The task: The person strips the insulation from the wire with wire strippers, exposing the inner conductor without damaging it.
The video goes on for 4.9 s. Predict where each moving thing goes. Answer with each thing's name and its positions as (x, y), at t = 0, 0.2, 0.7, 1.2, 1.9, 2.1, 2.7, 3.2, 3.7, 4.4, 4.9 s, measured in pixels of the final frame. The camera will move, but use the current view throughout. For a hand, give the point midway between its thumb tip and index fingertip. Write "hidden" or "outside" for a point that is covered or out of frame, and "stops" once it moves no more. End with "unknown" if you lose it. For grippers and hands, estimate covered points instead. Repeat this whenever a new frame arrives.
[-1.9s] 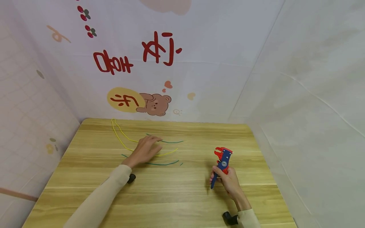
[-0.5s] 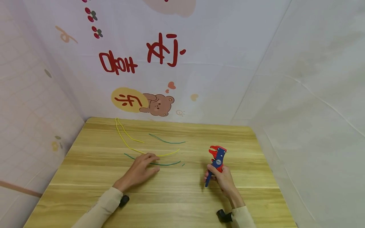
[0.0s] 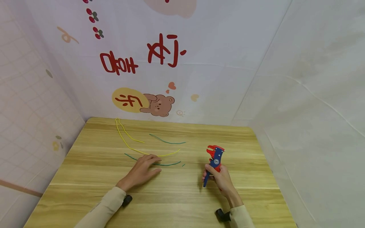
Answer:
red and blue wire stripper: (215, 163) (215, 163) (216, 163) (216, 163) (215, 163) (216, 163) (215, 164) (214, 164) (212, 165) (208, 165) (204, 167)
right hand: (206, 168) (205, 168) (206, 168) (206, 168) (207, 168) (206, 168) (206, 169) (205, 170) (204, 170) (200, 172) (196, 175)

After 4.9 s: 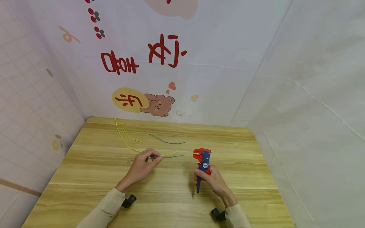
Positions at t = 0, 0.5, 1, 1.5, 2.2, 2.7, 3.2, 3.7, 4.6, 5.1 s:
red and blue wire stripper: (203, 167) (201, 167) (201, 168) (199, 168) (197, 168) stops
left hand: (160, 160) (161, 159) (163, 159) (165, 159) (166, 159) stops
right hand: (196, 175) (193, 177) (192, 177) (190, 178) stops

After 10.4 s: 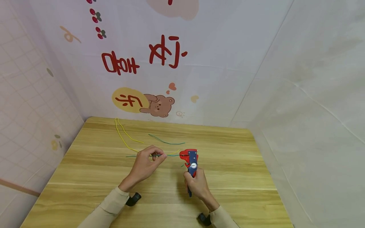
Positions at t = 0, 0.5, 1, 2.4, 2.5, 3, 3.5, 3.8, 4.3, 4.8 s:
red and blue wire stripper: (192, 167) (192, 167) (192, 166) (192, 165) (192, 164) (192, 164) (193, 164) (193, 165) (194, 165) (199, 163)
right hand: (184, 178) (183, 179) (183, 178) (183, 173) (183, 173) (183, 173) (184, 173) (185, 174) (186, 173) (191, 172)

